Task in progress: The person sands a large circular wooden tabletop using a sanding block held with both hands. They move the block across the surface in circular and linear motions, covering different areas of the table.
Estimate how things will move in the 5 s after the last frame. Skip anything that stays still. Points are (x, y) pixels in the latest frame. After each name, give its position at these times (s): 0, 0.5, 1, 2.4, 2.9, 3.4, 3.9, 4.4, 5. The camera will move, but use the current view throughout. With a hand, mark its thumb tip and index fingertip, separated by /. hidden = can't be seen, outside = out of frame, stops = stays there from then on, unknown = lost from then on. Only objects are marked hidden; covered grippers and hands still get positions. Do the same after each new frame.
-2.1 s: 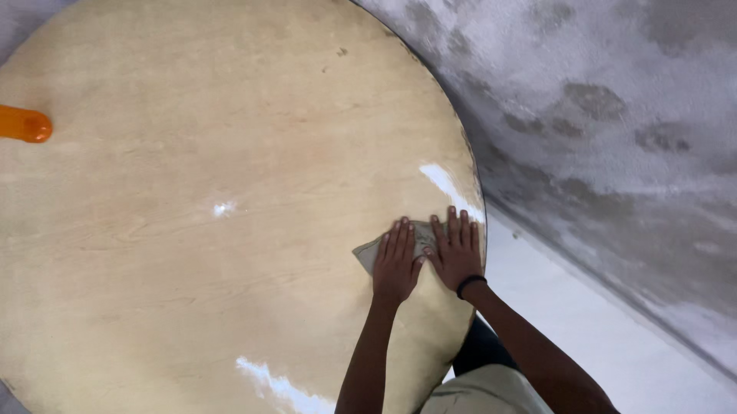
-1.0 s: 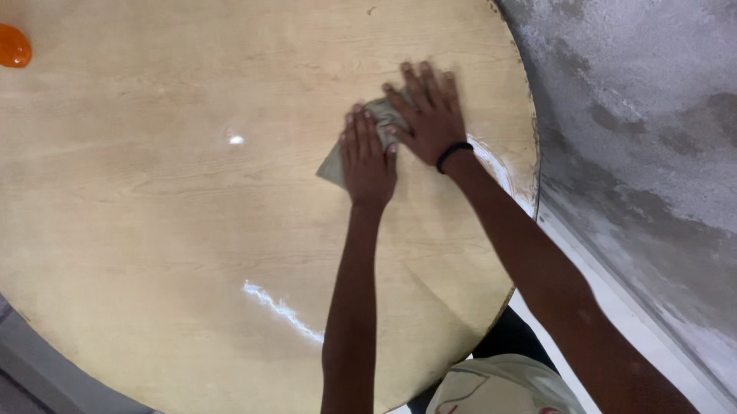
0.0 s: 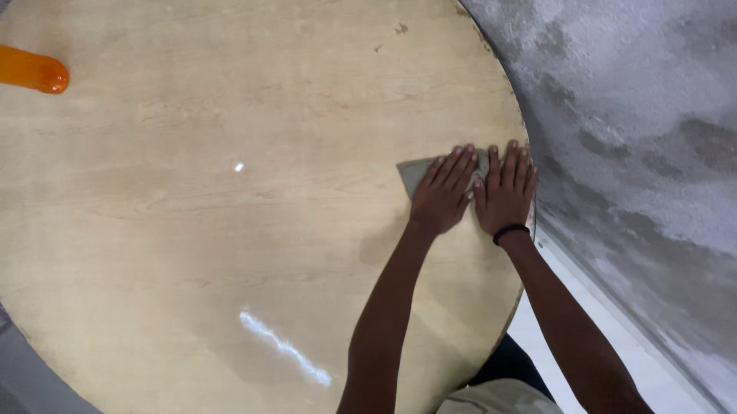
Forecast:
gray-green folded sanding sheet: (456, 181) (272, 185) (425, 308) (442, 290) (429, 170) (350, 31) (415, 104) (455, 132) outside
left hand: (473, 191)/(474, 154) (289, 185)/(259, 161) (444, 329)/(435, 296) (457, 304)/(450, 274) (447, 178)/(438, 143) (370, 28)/outside (441, 110)/(418, 74) (497, 129)/(449, 101) outside
right hand: (478, 180)/(495, 147) (289, 177)/(281, 138) (447, 325)/(448, 290) (468, 301)/(472, 268) (454, 171)/(474, 133) (370, 15)/outside (446, 99)/(439, 52) (475, 118)/(463, 74) outside

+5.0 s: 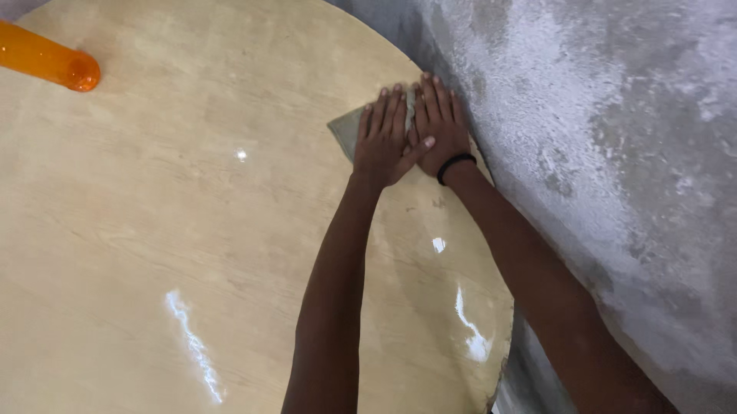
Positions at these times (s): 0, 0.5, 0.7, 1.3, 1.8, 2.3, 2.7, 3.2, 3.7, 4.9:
gray-green folded sanding sheet: (390, 128) (433, 232) (445, 301) (447, 267) (431, 238) (485, 347) (482, 285) (443, 406) (516, 360) (445, 370)
left hand: (432, 142)/(401, 95) (467, 259)/(445, 209) (481, 337)/(459, 284) (488, 275)/(452, 237) (469, 252)/(440, 211) (531, 381)/(504, 328) (524, 300)/(505, 261) outside/(442, 378) (551, 391)/(537, 346) (473, 396)/(460, 352)
right hand: (411, 125)/(419, 86) (450, 239)/(463, 202) (462, 310)/(474, 275) (467, 263)/(472, 226) (448, 241)/(458, 207) (503, 357)/(526, 326) (496, 294)/(520, 265) (465, 407)/(458, 371) (538, 375)/(562, 349) (468, 361)/(481, 329)

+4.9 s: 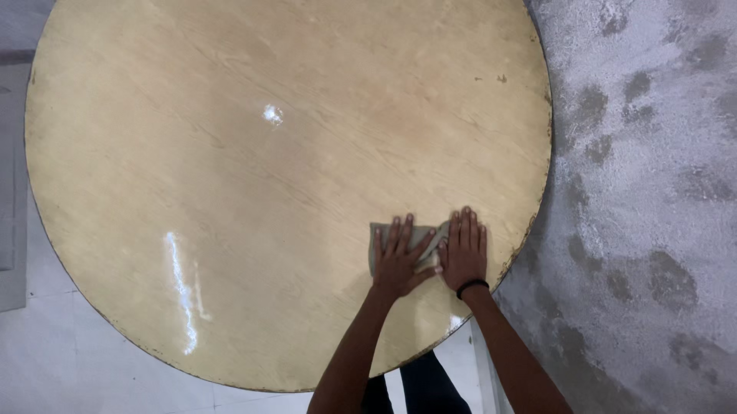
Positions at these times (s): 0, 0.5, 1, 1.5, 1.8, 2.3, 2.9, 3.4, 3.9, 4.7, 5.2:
gray-green folded sanding sheet: (419, 247) (292, 283) (391, 295) (287, 228) (293, 331) (382, 260) (220, 310) (306, 272) (255, 197) (289, 268) (222, 143)
left hand: (442, 270)/(433, 230) (323, 298)/(293, 267) (408, 313)/(403, 275) (286, 220)/(262, 197) (299, 340)/(279, 311) (383, 259)/(373, 221) (228, 307)/(204, 282) (308, 270)/(296, 234) (256, 187)/(231, 155) (290, 257)/(280, 220) (229, 136)/(201, 93)
right hand: (443, 243)/(458, 213) (309, 279)/(302, 246) (412, 307)/(424, 272) (300, 226)/(306, 194) (308, 347)/(298, 322) (394, 267)/(424, 251) (230, 313)/(230, 282) (314, 277)/(337, 257) (267, 199)/(289, 176) (307, 279)/(330, 258) (238, 128)/(269, 109)

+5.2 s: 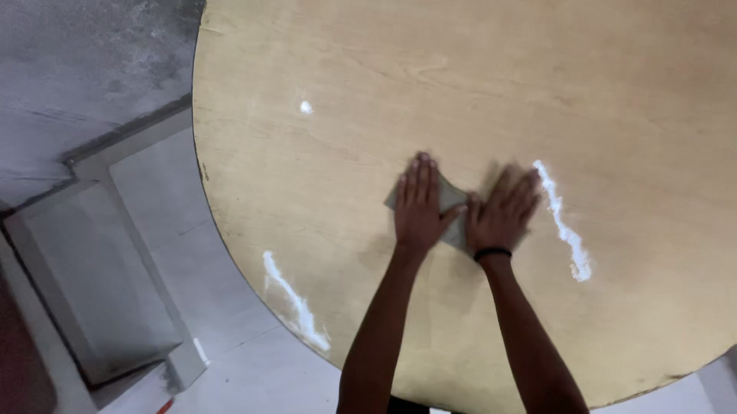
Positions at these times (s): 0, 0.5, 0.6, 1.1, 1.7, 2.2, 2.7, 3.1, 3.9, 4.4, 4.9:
gray-green folded sanding sheet: (456, 214) (383, 340) (398, 348) (453, 298) (401, 256) (457, 338) (478, 226) (355, 185) (434, 236) (348, 119) (340, 241)
left hand: (466, 206)/(431, 162) (389, 333)/(351, 300) (406, 340)/(369, 304) (465, 291)/(441, 241) (401, 244)/(358, 215) (465, 333)/(443, 293) (487, 223)/(470, 169) (357, 175)/(313, 138) (444, 235)/(433, 186) (351, 116)/(317, 68) (345, 243)/(317, 199)
right hand: (474, 194)/(512, 168) (388, 324)/(396, 295) (406, 334)/(417, 307) (474, 283)/(505, 265) (402, 241)/(412, 205) (482, 321)/(510, 303) (515, 208)/(557, 196) (356, 163)/(371, 125) (461, 219)/(496, 204) (355, 85)/(378, 47) (340, 238)/(355, 205)

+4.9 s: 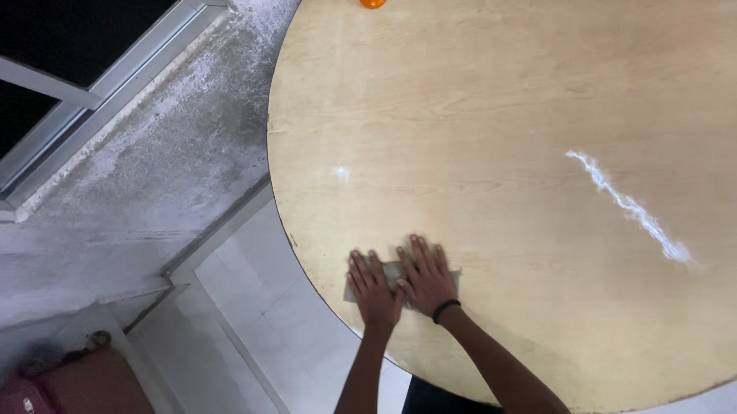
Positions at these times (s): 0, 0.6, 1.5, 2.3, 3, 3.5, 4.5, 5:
gray-green folded sanding sheet: (400, 283) (468, 303) (454, 216) (525, 248) (427, 256) (507, 276) (431, 291) (475, 261)
left hand: (405, 283)/(369, 253) (478, 308)/(447, 256) (458, 229)/(451, 186) (523, 228)/(518, 190) (423, 243)/(415, 213) (514, 257)/(520, 219) (433, 276)/(436, 247) (487, 246)/(499, 210)
right hand: (399, 280)/(402, 248) (481, 277)/(505, 249) (456, 191)/(474, 158) (551, 227)/(586, 205) (429, 257)/(443, 228) (521, 265)/(551, 245) (432, 292)/(438, 263) (479, 258)/(496, 234)

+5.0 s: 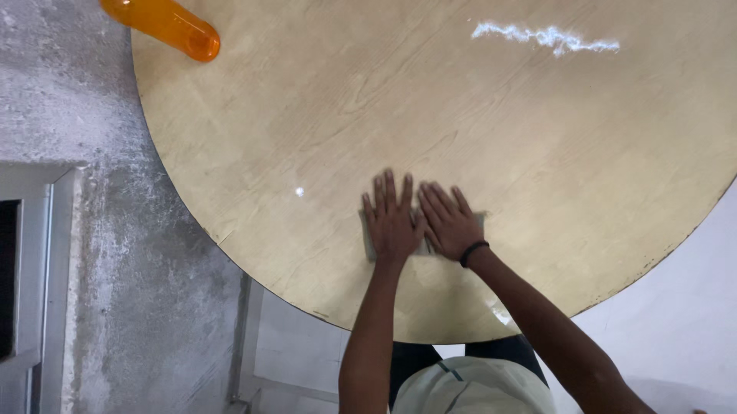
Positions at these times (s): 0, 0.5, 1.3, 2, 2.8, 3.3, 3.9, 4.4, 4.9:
gray-green folded sanding sheet: (421, 233) (339, 163) (356, 255) (344, 153) (388, 277) (438, 288) (414, 152) (387, 171) (420, 292)
left hand: (422, 213)/(406, 175) (324, 144)/(290, 121) (347, 238)/(320, 217) (332, 126)/(305, 100) (383, 251)/(359, 224) (429, 267)/(412, 237) (413, 118)/(389, 81) (386, 152)/(363, 110) (425, 275)/(432, 238)
right hand: (424, 227)/(423, 195) (334, 149)/(328, 111) (355, 249)/(351, 212) (341, 118)/(352, 79) (389, 269)/(396, 236) (449, 266)/(469, 238) (432, 125)/(453, 93) (386, 168)/(397, 127) (421, 293)/(434, 252)

